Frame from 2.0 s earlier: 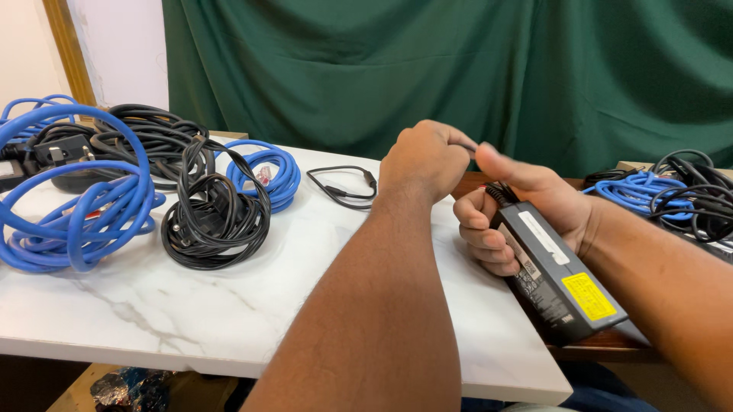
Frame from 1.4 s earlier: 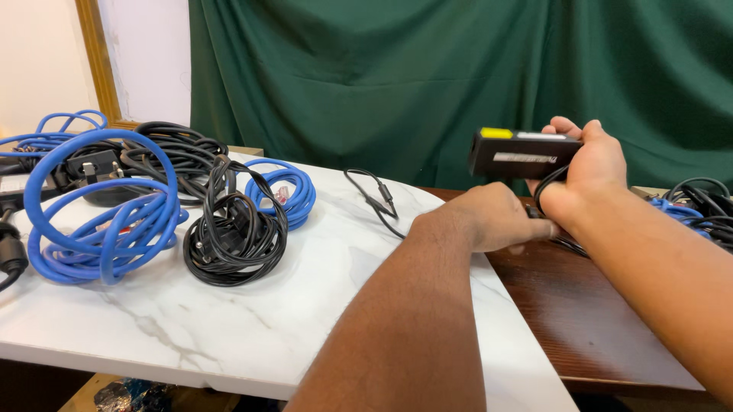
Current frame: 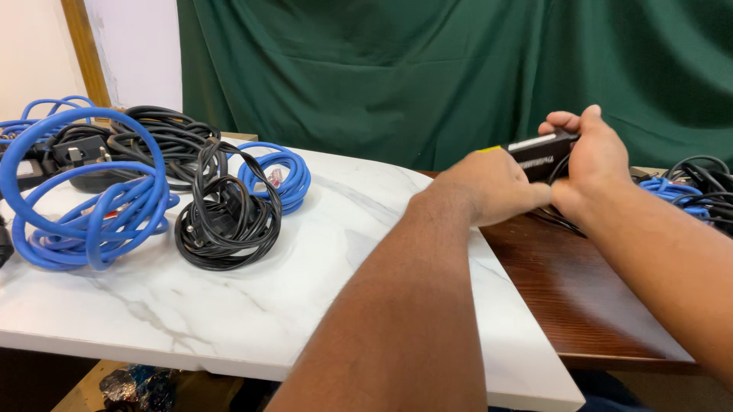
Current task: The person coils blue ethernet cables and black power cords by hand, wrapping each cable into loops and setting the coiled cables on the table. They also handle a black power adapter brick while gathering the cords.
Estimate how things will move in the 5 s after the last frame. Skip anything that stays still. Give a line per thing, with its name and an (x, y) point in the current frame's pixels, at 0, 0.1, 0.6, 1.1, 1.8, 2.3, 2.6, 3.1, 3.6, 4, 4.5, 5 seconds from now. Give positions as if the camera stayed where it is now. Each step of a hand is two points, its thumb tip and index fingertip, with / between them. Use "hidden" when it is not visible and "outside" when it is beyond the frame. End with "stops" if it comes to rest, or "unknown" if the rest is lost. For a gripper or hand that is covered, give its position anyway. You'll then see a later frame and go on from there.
black power adapter with cord: (536, 158) (544, 168) (560, 246) (591, 251) (554, 239) (506, 231) (532, 243) (535, 226) (527, 236) stops
left hand: (542, 197)/(516, 219) (550, 191)/(513, 208) (560, 152)/(500, 169) (513, 99)/(538, 147) (490, 136)/(505, 174) (463, 140)/(479, 181) (458, 143)/(461, 176) (465, 155)/(471, 184) (474, 142)/(474, 135) (516, 139)/(518, 150) (507, 180)/(496, 205) (488, 127)/(496, 183)
right hand: (597, 111)/(560, 122) (574, 127)/(544, 138) (520, 110)/(517, 189) (554, 96)/(588, 170) (508, 132)/(550, 165) (482, 135)/(490, 174) (504, 145)/(511, 179) (522, 152)/(530, 176) (520, 166)/(527, 191) (514, 157)/(511, 177) (519, 157)/(527, 185) (521, 158)/(528, 184)

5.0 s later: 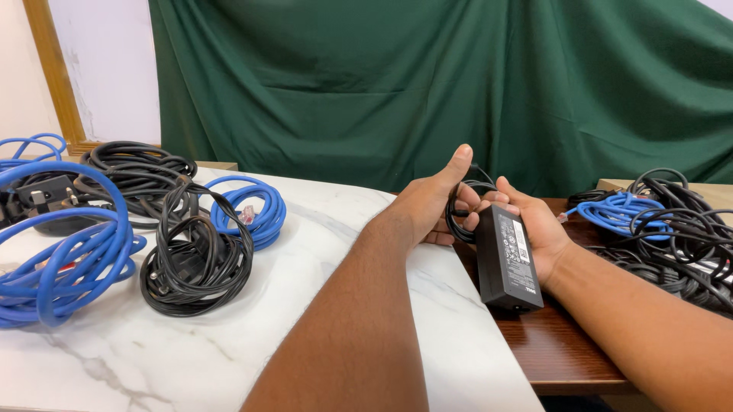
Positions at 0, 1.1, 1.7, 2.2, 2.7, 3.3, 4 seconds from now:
black power adapter with cord: (506, 254) (510, 268) (514, 262) (513, 261) (509, 261) (479, 245) (483, 253)
left hand: (464, 151)/(477, 204) (445, 185)/(457, 176) (490, 200)/(485, 197) (487, 203)/(459, 203) (479, 199)/(451, 193) (415, 191)/(413, 187) (415, 152)/(421, 187)
right hand: (500, 176)/(508, 204) (482, 178)/(496, 212) (491, 177)/(507, 210) (495, 184)/(502, 210) (486, 180)/(499, 208) (437, 161)/(449, 185) (440, 163)/(454, 195)

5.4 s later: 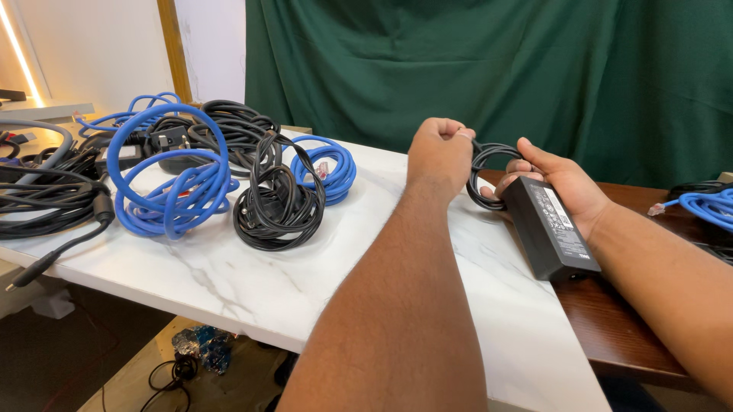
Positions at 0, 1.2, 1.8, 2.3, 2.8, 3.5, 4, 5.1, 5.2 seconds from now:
black power adapter with cord: (546, 224) (562, 229) (558, 229) (549, 235) (486, 203) (435, 194) (364, 193) (351, 181) (351, 181)
coiled blue ethernet cable: (709, 207) (709, 207) (709, 207) (709, 207) (709, 207) (709, 207) (709, 207) (611, 184) (607, 187)
left hand: (465, 133)/(466, 134) (478, 189)/(469, 183) (463, 139)/(462, 171) (422, 136)/(426, 165) (455, 140)/(449, 158) (569, 161)/(536, 167) (441, 191)/(421, 189) (580, 188)/(550, 187) (586, 190)/(564, 186)
right hand: (523, 132)/(533, 165) (531, 144)/(544, 168) (530, 140)/(538, 165) (507, 155)/(511, 173) (520, 150)/(509, 162) (497, 150)/(470, 163) (493, 190)/(478, 182) (580, 149)/(583, 140) (562, 152)/(562, 153)

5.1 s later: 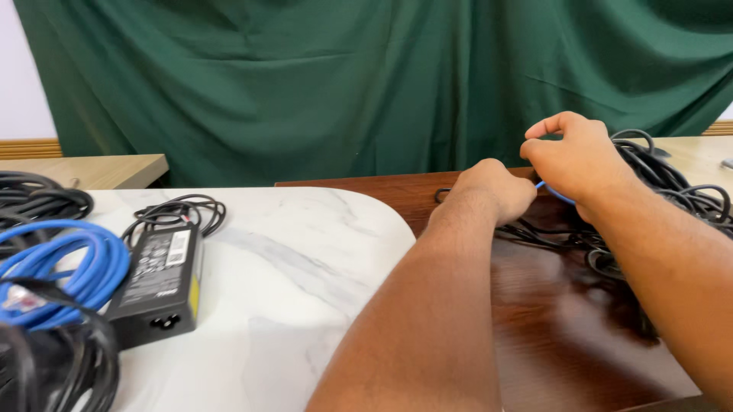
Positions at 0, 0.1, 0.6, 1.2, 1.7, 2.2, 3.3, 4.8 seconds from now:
coiled blue ethernet cable: (555, 191) (554, 192) (497, 104) (480, 144) (473, 202) (469, 216) (472, 216) (465, 221)
left hand: (534, 193)/(507, 192) (540, 193)/(521, 190) (525, 114)/(536, 121) (448, 113)/(478, 137) (469, 181)/(444, 166) (472, 216)/(438, 199) (454, 181)/(454, 187) (477, 172)/(472, 190)
right hand: (530, 153)/(533, 144) (514, 158)/(516, 158) (517, 90)/(513, 81) (507, 136)/(503, 117) (474, 178)/(468, 164) (470, 188)/(460, 173) (486, 170)/(473, 177) (484, 175)/(460, 184)

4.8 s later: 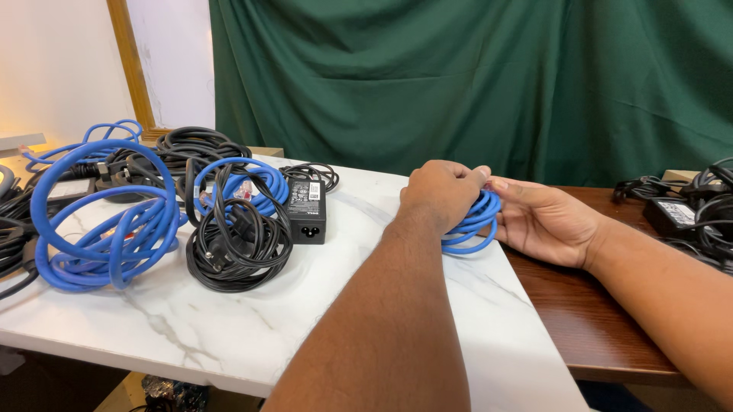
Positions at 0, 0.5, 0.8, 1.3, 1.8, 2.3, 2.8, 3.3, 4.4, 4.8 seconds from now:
coiled blue ethernet cable: (474, 221) (467, 230) (470, 225) (468, 215) (503, 205) (501, 193) (494, 206) (492, 230) stops
left hand: (485, 172)/(479, 190) (477, 189)/(465, 196) (475, 194)/(462, 190) (448, 175)/(453, 165) (514, 194)/(489, 184) (517, 206)/(476, 172) (490, 186)/(481, 165) (484, 187)/(479, 194) (485, 185)/(476, 203) (484, 181)/(481, 202)
right hand: (494, 175)/(468, 184) (479, 198)/(465, 199) (479, 194)/(472, 198) (489, 185)/(481, 188) (513, 177)/(506, 177) (518, 170)/(501, 177) (504, 173)/(487, 175) (486, 185)/(474, 179) (487, 191)/(482, 181) (488, 187)/(475, 188)

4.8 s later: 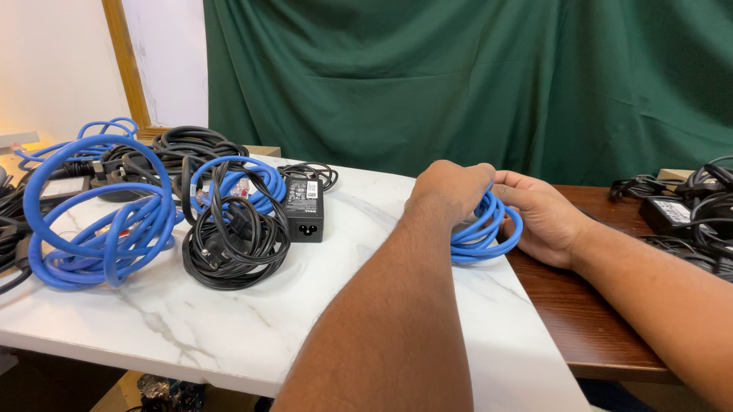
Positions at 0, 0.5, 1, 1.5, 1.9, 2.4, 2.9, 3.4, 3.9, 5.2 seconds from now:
coiled blue ethernet cable: (486, 228) (485, 225) (484, 213) (479, 214) (479, 217) (484, 224) (493, 231) (498, 229) (489, 212) (496, 192)
left hand: (481, 179)/(478, 200) (474, 172)/(472, 197) (452, 161)/(459, 191) (447, 167)/(457, 191) (457, 173)/(462, 198) (461, 174)/(463, 195) (496, 184)/(481, 186) (488, 183)/(482, 187) (483, 184)/(492, 176) (470, 134)/(486, 168)
right hand: (485, 185)/(472, 186) (486, 179)/(478, 174) (485, 165)/(481, 159) (484, 169)/(495, 166) (487, 177)/(496, 172) (484, 174)/(480, 183) (513, 171)/(504, 173) (497, 173)/(490, 189) (486, 185)/(476, 187) (505, 185)/(504, 189)

